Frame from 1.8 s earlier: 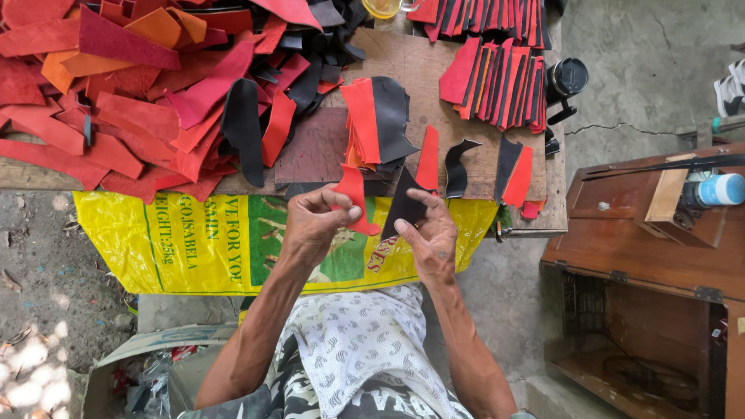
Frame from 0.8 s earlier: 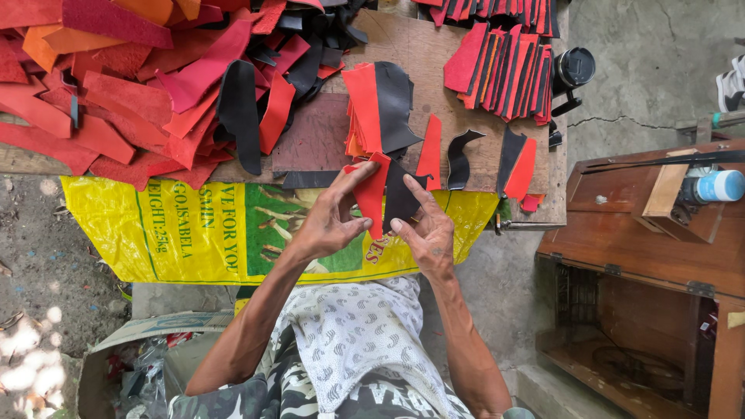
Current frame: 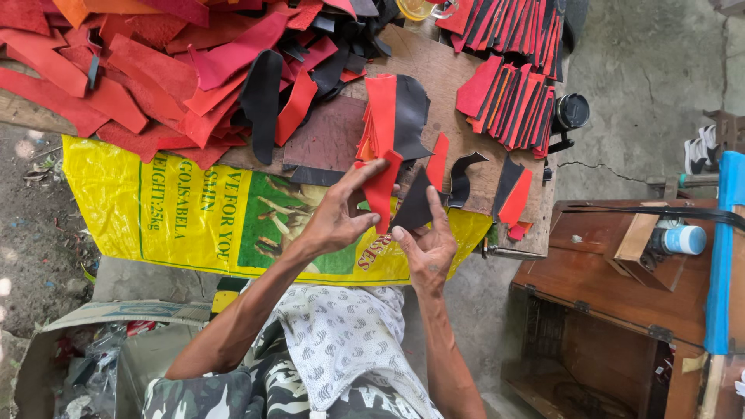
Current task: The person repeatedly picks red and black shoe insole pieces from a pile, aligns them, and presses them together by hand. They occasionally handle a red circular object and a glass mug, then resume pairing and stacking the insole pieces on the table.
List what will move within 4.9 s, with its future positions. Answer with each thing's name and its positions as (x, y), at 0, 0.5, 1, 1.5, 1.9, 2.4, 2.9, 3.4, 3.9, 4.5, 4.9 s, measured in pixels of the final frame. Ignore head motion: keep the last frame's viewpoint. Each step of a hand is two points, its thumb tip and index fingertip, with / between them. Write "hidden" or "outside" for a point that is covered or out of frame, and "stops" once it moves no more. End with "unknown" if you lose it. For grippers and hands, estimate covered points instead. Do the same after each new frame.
bright red notched leather piece: (381, 189) (376, 213) (370, 247) (378, 209) (376, 202) (381, 189) (426, 145) (464, 112) (464, 114) (489, 89) (479, 109)
black pointed leather piece: (414, 204) (426, 194) (434, 182) (420, 193) (409, 197) (415, 188) (460, 147) (508, 106) (505, 102) (532, 104) (523, 107)
left hand: (377, 224)/(385, 162) (363, 213)/(355, 203) (374, 246)/(393, 234) (377, 229)/(390, 181) (377, 234)/(394, 166) (383, 222)/(396, 153) (418, 177)/(446, 104) (476, 86)/(474, 33) (480, 99)/(488, 40) (468, 80)/(447, 75) (460, 145)/(480, 119)
right hand: (393, 230)/(427, 188) (406, 226)/(432, 172) (420, 214)/(441, 163) (416, 219)/(437, 177) (405, 228)/(417, 178) (409, 220)/(424, 168) (434, 175)/(476, 124) (487, 141)/(524, 77) (488, 140)/(522, 76) (492, 118)/(551, 78) (501, 129)/(549, 77)

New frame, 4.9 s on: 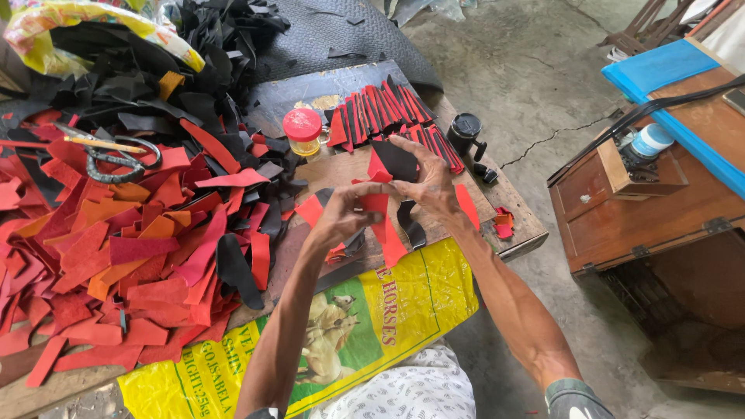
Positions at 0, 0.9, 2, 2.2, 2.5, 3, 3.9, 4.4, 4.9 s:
bright red notched leather piece: (376, 180) (375, 185) (354, 221) (357, 219) (351, 226) (347, 228) (353, 249) (348, 239) (349, 237)
black pointed leather piece: (397, 162) (399, 192) (381, 214) (381, 224) (371, 239) (367, 242) (349, 275) (358, 263) (367, 254)
left hand: (382, 210)/(382, 185) (378, 212)/(378, 161) (367, 237)/(329, 195) (360, 236)/(328, 182) (339, 208)/(334, 183) (312, 194)/(337, 182) (382, 221)/(373, 230) (357, 251)/(367, 207) (359, 250)/(333, 212)
right hand: (394, 183)/(398, 136) (394, 220)/(403, 169) (386, 227)/(386, 172) (381, 239)/(397, 183) (383, 249)/(392, 204) (391, 245)/(386, 211) (367, 296)/(356, 261) (380, 278)/(375, 239) (378, 244)/(363, 218)

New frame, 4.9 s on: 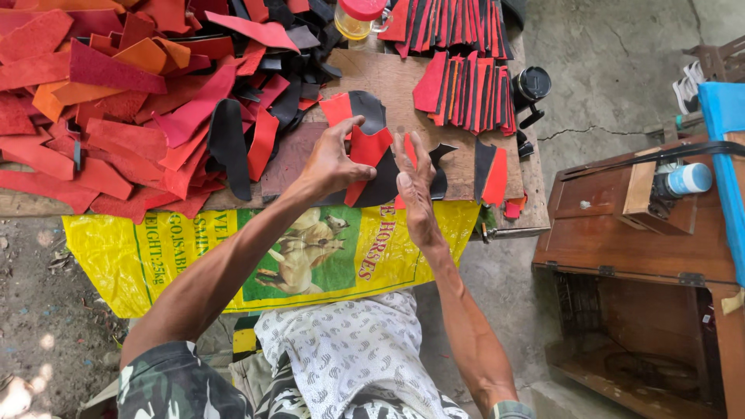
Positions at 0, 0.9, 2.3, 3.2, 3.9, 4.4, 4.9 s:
black pointed leather piece: (382, 183) (384, 179) (387, 168) (397, 168) stops
left hand: (374, 175)/(359, 118) (380, 167)/(364, 114) (365, 162)/(353, 134) (368, 196)/(379, 139) (366, 199)/(378, 138) (368, 201)/(376, 134) (368, 201)/(367, 135)
right hand: (403, 179)/(397, 142) (406, 178)/(400, 137) (378, 193)/(384, 171) (385, 198)/(397, 155) (383, 202)/(396, 157) stops

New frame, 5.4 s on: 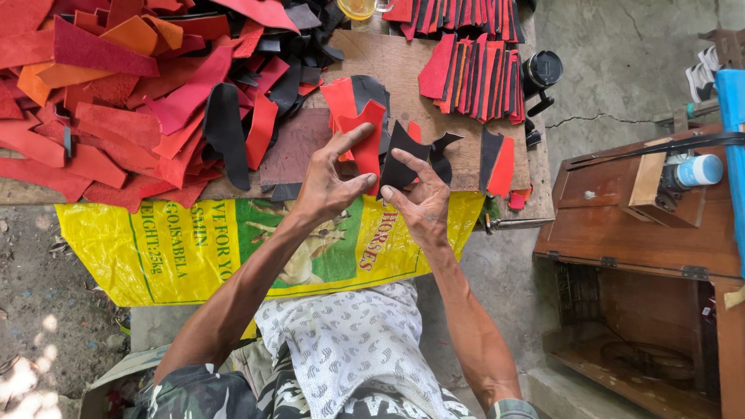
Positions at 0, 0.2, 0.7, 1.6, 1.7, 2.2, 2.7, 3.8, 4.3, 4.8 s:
bright red notched leather piece: (364, 140) (364, 139) (367, 144) (365, 149) (365, 149) (365, 156) (366, 160) (362, 178) (362, 179) (361, 186)
black pointed leather piece: (402, 158) (403, 156) (397, 161) (397, 166) (397, 166) (393, 178) (392, 182) (388, 199) (387, 200) (384, 206)
left hand: (375, 178)/(372, 122) (373, 182)/(367, 123) (370, 182)/(371, 126) (371, 186)/(368, 128) (370, 188)/(368, 130) (369, 184)/(367, 138) (369, 189)/(370, 145) (369, 185)/(368, 160) (368, 186)/(368, 161) (368, 187)/(368, 166)
right hand: (383, 190)/(395, 152) (384, 189)/(398, 150) (382, 189)/(392, 156) (380, 192)/(390, 159) (380, 193)/(389, 160) (381, 193)/(388, 163) (378, 197)/(386, 165) (381, 194)/(384, 173) (381, 194)/(383, 174) (382, 188)/(389, 172)

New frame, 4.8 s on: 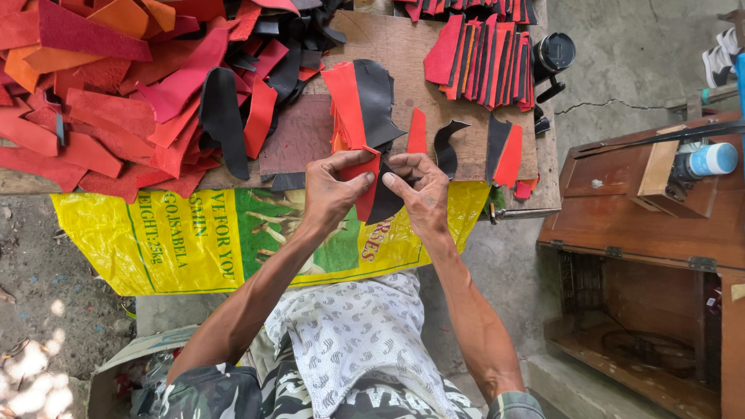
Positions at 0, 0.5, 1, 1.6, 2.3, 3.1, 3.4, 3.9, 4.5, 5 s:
bright red notched leather piece: (363, 175) (363, 175) (365, 174) (362, 175) (364, 176) (369, 168) (375, 160) (375, 170) (384, 162) (389, 192)
black pointed leather piece: (387, 196) (386, 196) (388, 198) (387, 200) (385, 204) (384, 196) (387, 193) (388, 201) (395, 194) (399, 224)
left hand: (371, 176)/(371, 154) (371, 177)/(370, 156) (374, 179)/(374, 153) (373, 174)/(371, 153) (373, 174)/(372, 155) (369, 157)/(364, 128) (373, 192)/(374, 181) (378, 192)/(379, 188) (380, 199)/(383, 191) (377, 224)/(383, 217)
right hand: (385, 177)/(392, 160) (385, 179)/(392, 164) (386, 177)/(392, 157) (384, 176)/(391, 160) (383, 176)/(392, 153) (391, 165)/(388, 165) (398, 161)/(395, 156) (392, 165)/(392, 171) (395, 168)/(397, 172) (397, 200)/(394, 193)

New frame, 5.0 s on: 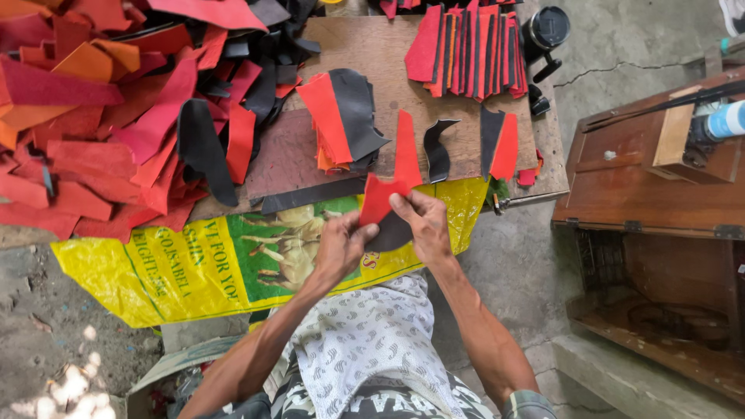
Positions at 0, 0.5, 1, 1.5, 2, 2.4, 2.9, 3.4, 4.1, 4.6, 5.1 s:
bright red notched leather piece: (381, 198) (366, 129) (343, 104) (337, 112) stops
black pointed leather piece: (393, 229) (386, 164) (366, 137) (361, 132) stops
crimson tapered leather piece: (423, 49) (423, 49) (423, 49) (430, 43) outside (349, 216) (358, 244) (318, 217) (342, 182) (349, 185) (349, 183)
black narrow leather strip: hidden hidden hidden hidden outside (373, 222) (375, 262) (410, 199) (382, 186) stops
left hand: (375, 228)/(380, 221) (363, 177)/(333, 135) (365, 130)/(355, 102) (431, 85)/(454, 64) outside (352, 204)/(353, 194) (356, 231)/(365, 236) (308, 203)/(309, 190) (351, 217)/(345, 173) (356, 224)/(352, 170) (356, 223)/(349, 166)
right hand: (391, 204)/(389, 196) (383, 136)/(386, 133) (434, 72)/(441, 58) (447, 89)/(452, 50) (450, 83)/(438, 63) (453, 114)/(444, 98) (371, 242)/(376, 214) (435, 203)/(442, 189) (380, 217)/(387, 178) stops

